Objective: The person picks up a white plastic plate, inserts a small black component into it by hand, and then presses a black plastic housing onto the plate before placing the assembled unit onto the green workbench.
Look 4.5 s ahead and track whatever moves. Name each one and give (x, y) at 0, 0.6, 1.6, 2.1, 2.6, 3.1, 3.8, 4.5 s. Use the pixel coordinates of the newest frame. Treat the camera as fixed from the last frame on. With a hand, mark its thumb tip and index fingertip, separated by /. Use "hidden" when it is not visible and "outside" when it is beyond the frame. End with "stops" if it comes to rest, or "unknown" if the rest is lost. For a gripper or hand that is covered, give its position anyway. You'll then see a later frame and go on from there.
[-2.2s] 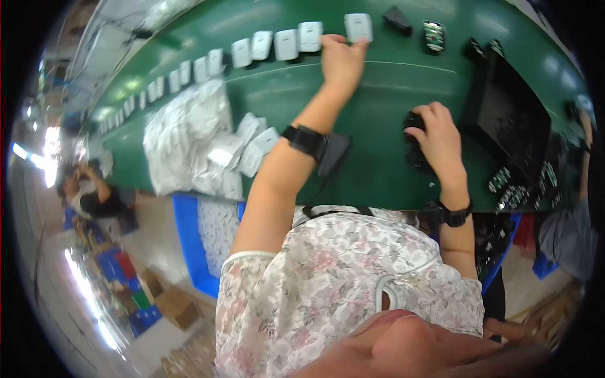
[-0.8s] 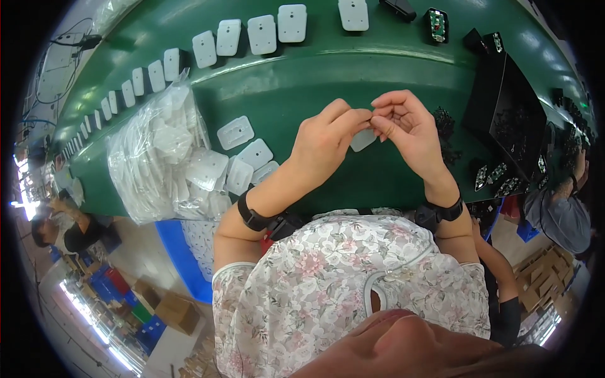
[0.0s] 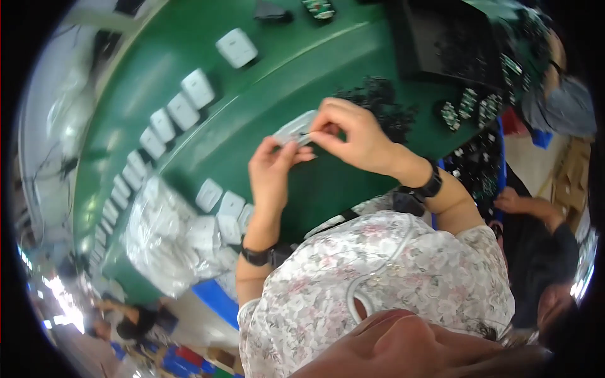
white plastic plate: (296, 129) (301, 128) (283, 139) (270, 138) (287, 141) (283, 136) (278, 130) (269, 34)
black plastic housing: (272, 12) (272, 12) (272, 12) (271, 13) (307, 79) (291, 135) (282, 112) hidden
small black component: (302, 138) (303, 137) (280, 135) (275, 131) (296, 131) hidden hidden hidden
left hand: (291, 142)/(292, 136) (302, 143)/(301, 139) (266, 134)/(268, 129) (283, 132)/(259, 122) (288, 148)/(279, 124) (271, 159)/(274, 133) (285, 131)/(271, 117) (269, 39)/(282, 43)
right hand: (316, 135)/(321, 130) (314, 137)/(319, 133) (291, 87)/(284, 71) (262, 15)/outside (315, 86)/(307, 63) (306, 140)/(288, 124) (299, 120)/(279, 97) (352, 55)/(346, 38)

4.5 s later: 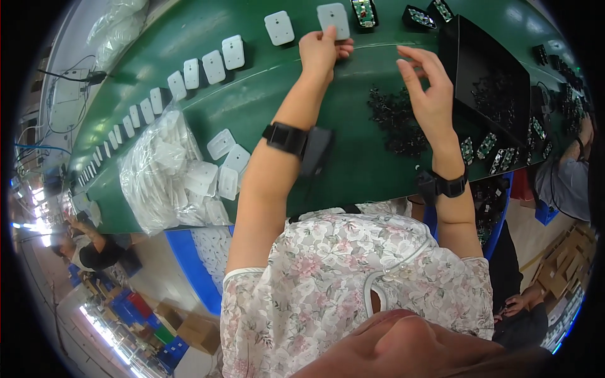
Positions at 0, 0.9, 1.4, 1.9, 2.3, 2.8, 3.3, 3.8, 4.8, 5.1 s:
white plastic plate: (333, 21) (302, 25) stops
white plastic plate: (220, 144) (220, 144) (231, 132) (323, 139) (323, 139) (319, 118) (326, 111) (319, 117) (301, 123) (300, 120)
black plastic housing: (364, 13) (364, 13) (364, 13) (364, 13) (364, 13) (364, 13) (364, 13) (364, 13) (350, 16) (342, 32)
small black component: hidden hidden hidden (318, 107) (315, 113) (319, 113) (322, 119) (317, 122) (297, 118) (298, 116)
left hand: (330, 26)/(340, 34) (273, 117)/(273, 104) (230, 136)/(226, 120) (310, 122)/(303, 108) (313, 118)/(309, 113) (310, 121)/(311, 109) (316, 125)/(316, 119) (311, 124)/(310, 122) (290, 105)/(290, 103) (305, 125)/(285, 105)
right hand: (400, 63)/(399, 47) (394, 105)/(400, 101) (388, 102)/(392, 101) (325, 105)/(319, 85) (323, 113)/(317, 99) (333, 118)/(333, 113) (332, 123)/(336, 122) (333, 119)/(340, 105) (339, 3)/outside (349, 32)/(348, 12)

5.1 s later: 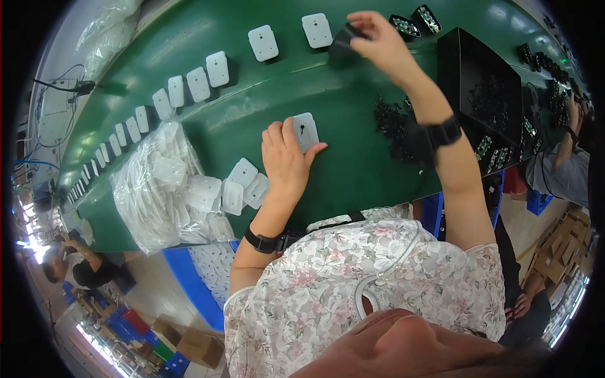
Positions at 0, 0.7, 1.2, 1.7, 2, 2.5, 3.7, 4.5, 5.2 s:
white plastic plate: (304, 131) hidden hidden (369, 48) (363, 24) (348, 32) stops
black plastic housing: (347, 42) (321, 132) (318, 126) hidden hidden hidden hidden hidden hidden
white plastic plate: (243, 173) (243, 173) (243, 173) (243, 173) (243, 173) (243, 173) (324, 147) (333, 144) (330, 126)
left hand: (309, 136)/(289, 117) (297, 142)/(309, 118) (310, 148)/(314, 119) (359, 52)/(357, 55) (355, 24)/(357, 36) (379, 104)/(364, 91) (317, 138)/(315, 125) (321, 133)/(320, 122) (325, 135)/(323, 133)
right hand: (353, 42)/(351, 20) (341, 131)/(326, 112) (342, 130)/(324, 112) (418, 92)/(413, 80) (418, 125)/(421, 109) (401, 125)/(405, 122) (343, 118)/(343, 120) (338, 129)/(339, 126) (340, 132)/(344, 133)

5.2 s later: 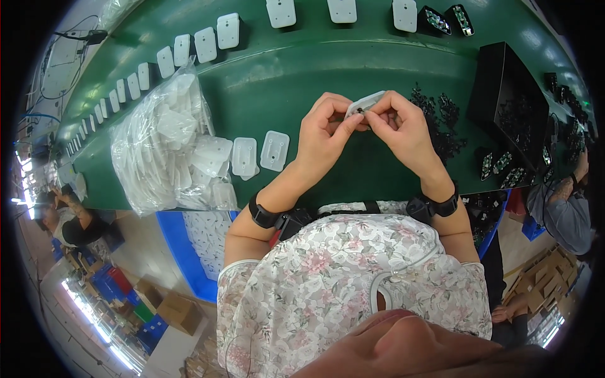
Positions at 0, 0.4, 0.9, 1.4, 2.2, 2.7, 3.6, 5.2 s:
white plastic plate: (365, 104) (364, 110) (364, 115) (351, 104) (347, 102) hidden hidden hidden
black plastic housing: (435, 21) (435, 21) (435, 21) (435, 21) (391, 77) (345, 104) (340, 103) (346, 138)
small black component: (360, 111) (356, 107) (350, 103) (344, 98) (348, 101) hidden hidden hidden
left hand: (357, 113)/(355, 111) (357, 118)/(354, 115) (356, 120)/(354, 118) (328, 92)/(336, 85) (333, 114)/(338, 92) (311, 118)/(332, 94) (326, 122)/(332, 92) (344, 146)/(336, 96)
right hand: (371, 113)/(376, 115) (366, 115)/(370, 116) (368, 122)/(375, 109) (386, 82)/(392, 61) (394, 88)/(395, 63) (360, 115)/(346, 91) (364, 112)/(346, 89) (353, 130)/(344, 89)

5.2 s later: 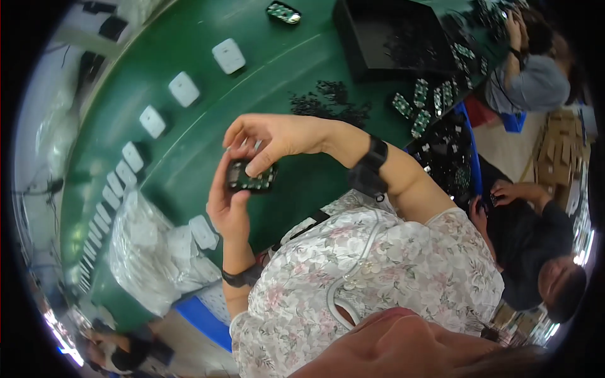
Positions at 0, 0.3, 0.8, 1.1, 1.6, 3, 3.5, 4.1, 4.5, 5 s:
white plastic plate: hidden (249, 140) (249, 140) hidden hidden (279, 45) (262, 31) (244, 44) stops
black plastic housing: (251, 176) (251, 163) (261, 133) (247, 146) (250, 144) hidden hidden hidden hidden hidden
white plastic plate: (202, 228) (202, 228) (202, 228) (202, 228) (202, 228) (202, 228) (202, 228) (202, 228) (200, 226) (249, 157)
white plastic plate: (203, 232) (203, 232) (203, 232) (203, 232) (203, 232) (203, 232) (203, 232) (203, 232) (219, 205) (221, 204)
left hand: (248, 184)/(226, 150) (230, 169)/(228, 135) (232, 164)/(222, 136) (235, 169)/(237, 143) (252, 159)/(239, 137) (276, 51)/(286, 59) (263, 33)/(269, 44) (260, 177)/(245, 170) (231, 205)/(212, 195) (256, 155)/(251, 137)
right hand: (251, 167)/(233, 139) (262, 144)/(245, 159) (279, 134)/(265, 115) (267, 145)/(246, 133) (264, 137)/(243, 127) (313, 64)/(320, 32) (342, 104)/(341, 90) (326, 115)/(331, 109) (306, 116)/(300, 111) (269, 134)/(267, 131)

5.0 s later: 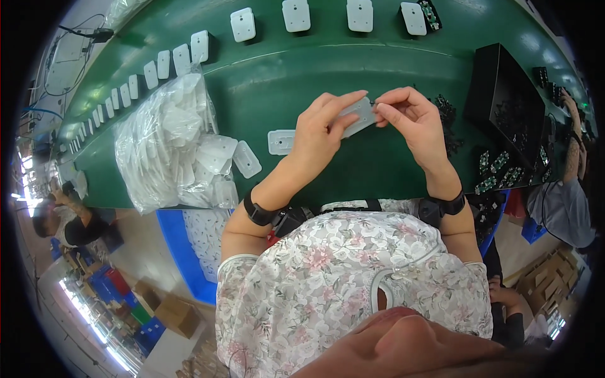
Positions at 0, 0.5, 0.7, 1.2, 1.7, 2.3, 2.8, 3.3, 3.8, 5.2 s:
white plastic plate: (355, 117) (354, 111) (358, 108) (360, 104) (362, 103) (371, 124) (369, 107) (373, 114) (383, 127) (351, 104)
black plastic housing: (429, 14) (429, 14) (429, 14) (429, 14) (429, 14) (429, 14) (429, 14) (429, 14) (429, 14) (389, 72)
small black component: (373, 104) (363, 107) (363, 106) (359, 116) hidden hidden (365, 111) (367, 119) (371, 126) (356, 103)
left hand: (351, 117)/(357, 98) (360, 115)/(359, 98) (356, 119)/(352, 93) (354, 121)/(355, 105) (356, 117)/(358, 105) (359, 127)/(361, 117) (361, 118)/(361, 106) (362, 122)/(362, 111) (358, 126)/(361, 111) (335, 113)/(340, 86)
right hand: (381, 108)/(380, 104) (372, 111)/(374, 106) (372, 113)/(375, 108) (368, 118)/(373, 114) (366, 114)/(371, 111) (369, 132)/(373, 114) (372, 119)/(379, 109) (379, 122)/(389, 97) (378, 131)/(384, 121) (383, 82)/(390, 51)

